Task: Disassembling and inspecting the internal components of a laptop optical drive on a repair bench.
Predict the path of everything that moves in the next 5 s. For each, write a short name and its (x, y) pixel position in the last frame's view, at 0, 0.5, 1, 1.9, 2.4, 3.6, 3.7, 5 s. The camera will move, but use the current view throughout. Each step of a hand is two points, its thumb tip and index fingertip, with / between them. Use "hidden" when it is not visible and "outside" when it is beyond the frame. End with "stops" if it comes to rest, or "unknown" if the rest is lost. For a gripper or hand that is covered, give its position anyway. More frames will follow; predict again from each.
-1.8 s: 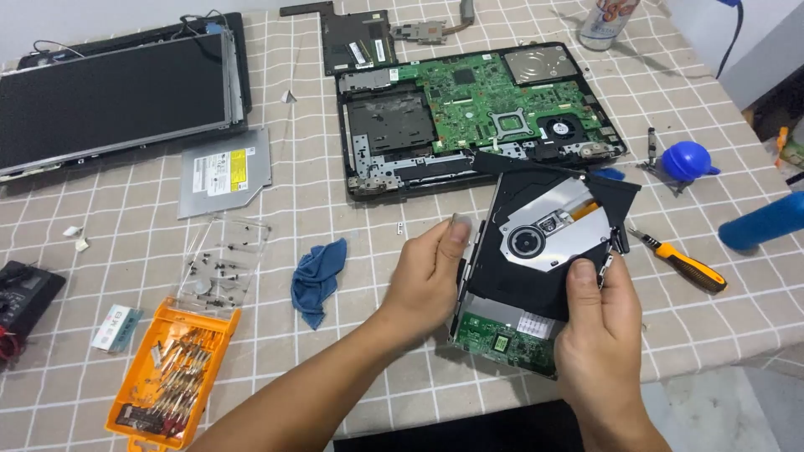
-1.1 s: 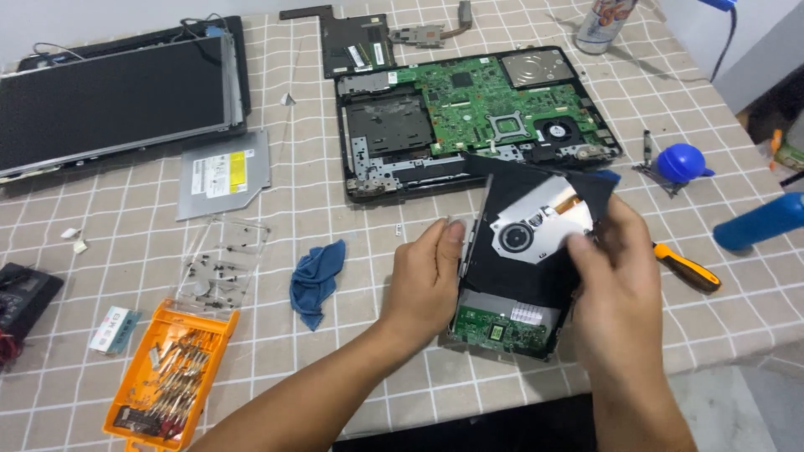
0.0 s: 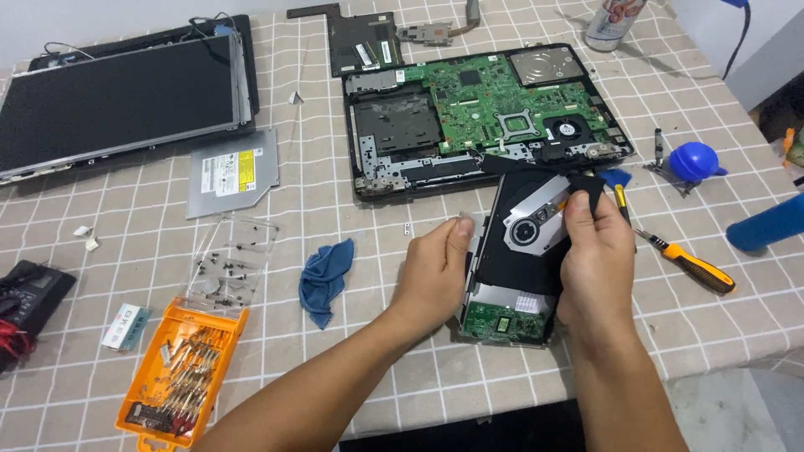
laptop optical drive: (525, 255) (521, 248) (515, 256) (520, 283) (518, 283) (511, 284) (514, 287) outside
left hand: (460, 219)/(467, 264) (466, 223)/(460, 259) (463, 224)/(457, 261) (487, 242)/(474, 276) (482, 238)/(466, 275) (483, 234)/(480, 271) (494, 243)/(475, 278) outside/(548, 381)
right hand: (584, 189)/(559, 184) (512, 244)/(592, 148) (496, 281)/(524, 169) (532, 192)/(560, 205) (528, 187)/(556, 208) (555, 185)/(554, 221) (585, 203)/(571, 235) outside

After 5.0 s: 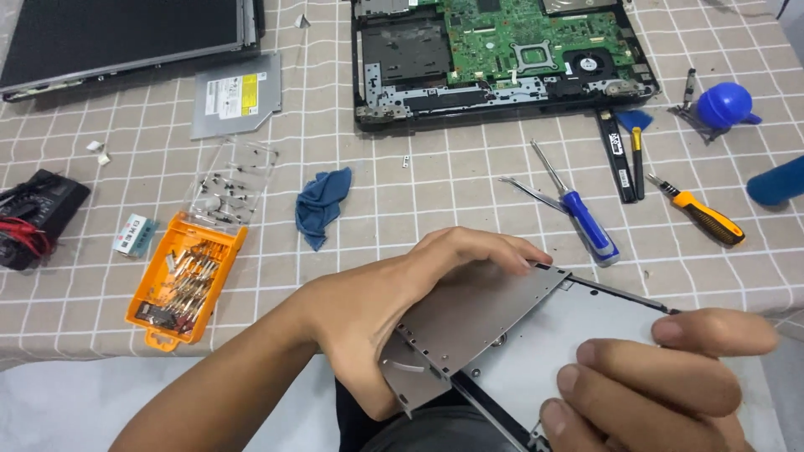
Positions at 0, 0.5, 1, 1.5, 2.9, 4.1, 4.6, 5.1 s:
laptop optical drive: (521, 345) (512, 340) (499, 275) (503, 265) (502, 243) (469, 280) (458, 279) (459, 271)
left hand: (397, 410)/(518, 273) (391, 415)/(512, 274) (446, 374)/(502, 214) (473, 359)/(518, 217) (471, 279)/(452, 240) (408, 304)/(424, 303) (429, 315)/(414, 309) (434, 321)/(416, 313)
right hand: (574, 371)/(557, 401) (572, 381)/(557, 401) (582, 308)/(571, 317) (560, 255)/(552, 222) (535, 331)/(556, 292) (501, 347)/(506, 322) (477, 370)/(467, 291) (438, 338)/(438, 301)

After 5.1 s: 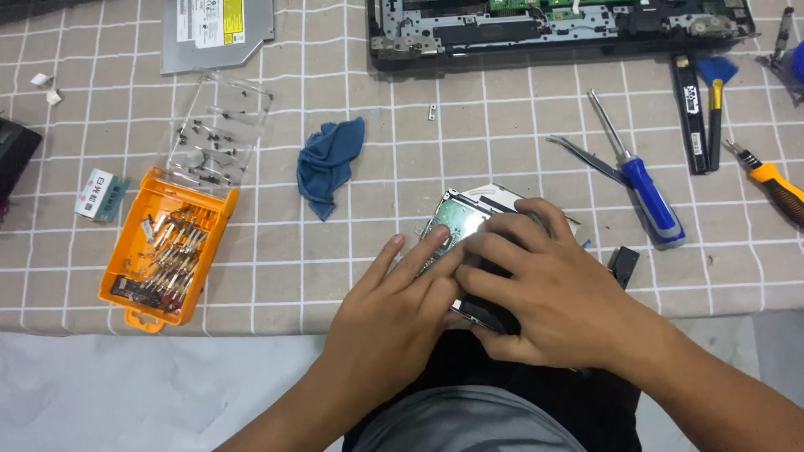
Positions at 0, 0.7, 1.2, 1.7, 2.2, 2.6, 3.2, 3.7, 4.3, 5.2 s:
laptop optical drive: (496, 251) (509, 265) (508, 265) (524, 316) (522, 439) (510, 449) (532, 443) (536, 431) (665, 392) (665, 365)
left hand: (465, 308)/(443, 298) (456, 231)/(473, 191) (462, 220)/(469, 183) (453, 264)/(432, 295) (524, 430)/(466, 420) (528, 387)/(493, 388) (550, 396)/(527, 413) (541, 405)/(580, 402) (490, 437)/(565, 379) (527, 423)/(585, 330)
right hand: (468, 327)/(470, 285) (540, 283)/(569, 215) (542, 275)/(606, 193) (596, 299)/(602, 278) (565, 397)/(582, 399) (576, 424)/(591, 411) (600, 392)/(606, 375) (612, 407)/(629, 353) (803, 436)/outside (764, 359)/(782, 333)

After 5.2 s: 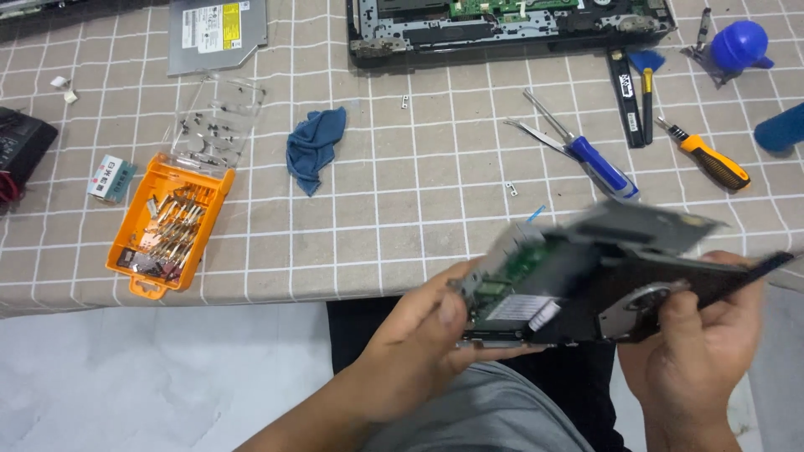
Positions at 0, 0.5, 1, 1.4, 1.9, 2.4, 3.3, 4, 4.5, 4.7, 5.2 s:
laptop optical drive: (590, 286) (586, 238) (473, 228) (454, 215) (462, 246) (467, 239) (473, 234) (502, 262) (512, 306) (502, 325) (501, 328)
left hand: (459, 300)/(523, 258) (441, 265)/(432, 222) (440, 267)/(519, 255) (383, 245)/(503, 219) (374, 273)/(508, 244) (385, 271)/(513, 260) (403, 263)/(521, 247) (436, 307)/(495, 287) (444, 306)/(477, 302) (432, 341)/(463, 318) (450, 319)/(476, 299)
right hand: (678, 285)/(696, 267) (639, 321)/(718, 339) (476, 382)/(515, 330) (569, 257)/(614, 217) (537, 253)/(526, 223) (537, 249)/(528, 228) (535, 265)/(525, 205) (562, 251)/(561, 197) (538, 288)/(577, 183) (529, 315)/(549, 233) (526, 308)/(534, 248)

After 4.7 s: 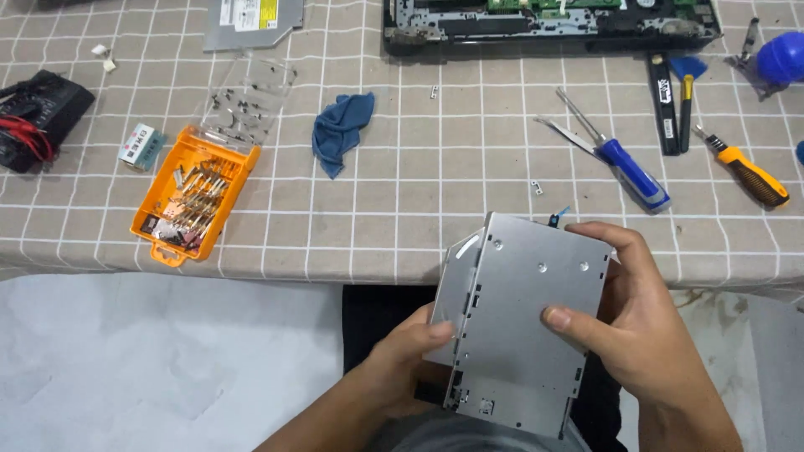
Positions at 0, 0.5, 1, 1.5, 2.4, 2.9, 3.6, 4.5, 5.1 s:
laptop optical drive: (518, 320) (516, 324) (510, 313) (487, 305) (487, 267) (480, 208) (472, 180) (473, 149) (473, 143)
curved metal tweezers: (568, 134) (568, 134) (568, 134) (568, 134) (568, 134) (568, 134) (568, 134) (568, 131) (511, 168)
left hand: (445, 329)/(476, 312) (465, 309)/(491, 294) (443, 277)/(510, 289) (403, 276)/(458, 277) (427, 257)/(413, 219) (428, 209)/(409, 178) (470, 143)/(450, 101) (479, 80)/(465, 95) (474, 78)/(486, 85)
right hand: (547, 312)/(574, 231) (544, 305)/(557, 246) (513, 401)/(545, 247) (543, 367)/(609, 210) (522, 358)/(536, 276) (537, 274)/(539, 218) (585, 163)/(590, 127) (585, 137)/(594, 132) (530, 191)/(521, 186)

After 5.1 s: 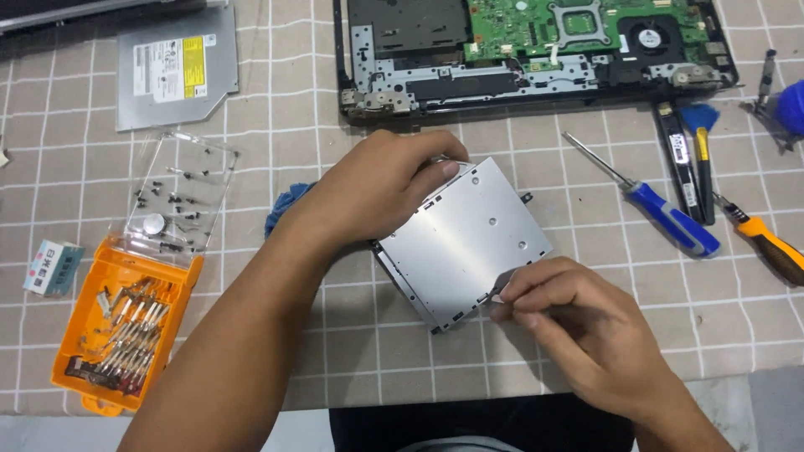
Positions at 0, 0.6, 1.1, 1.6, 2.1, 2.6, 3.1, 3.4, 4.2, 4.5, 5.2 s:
laptop optical drive: (457, 241) (456, 245) (458, 247) (459, 252) (477, 252) (546, 126) (582, 66) (603, 71) (576, 74) (578, 75) (729, 152)
curved metal tweezers: (505, 286) (499, 292) (489, 306) (581, 264) (581, 251) (582, 239) (582, 227) (582, 227) (582, 227) (582, 227) hidden
left hand: (453, 167)/(467, 167) (452, 164)/(468, 165) (458, 161)/(473, 176) (456, 160)/(474, 163) (455, 153)/(480, 144) (366, 101)/(386, 4) (479, 168)/(486, 130) (461, 160)/(474, 129) (431, 147)/(437, 111) (434, 148)/(440, 110) (556, 247)/(588, 230)
right hand: (530, 315)/(519, 308) (495, 327)/(498, 321) (497, 333)/(492, 330) (612, 241)/(593, 224) (478, 314)/(529, 165) (494, 210)/outside (580, 79)/outside (634, 55)/outside (663, 22)/outside (687, 10)/outside outside

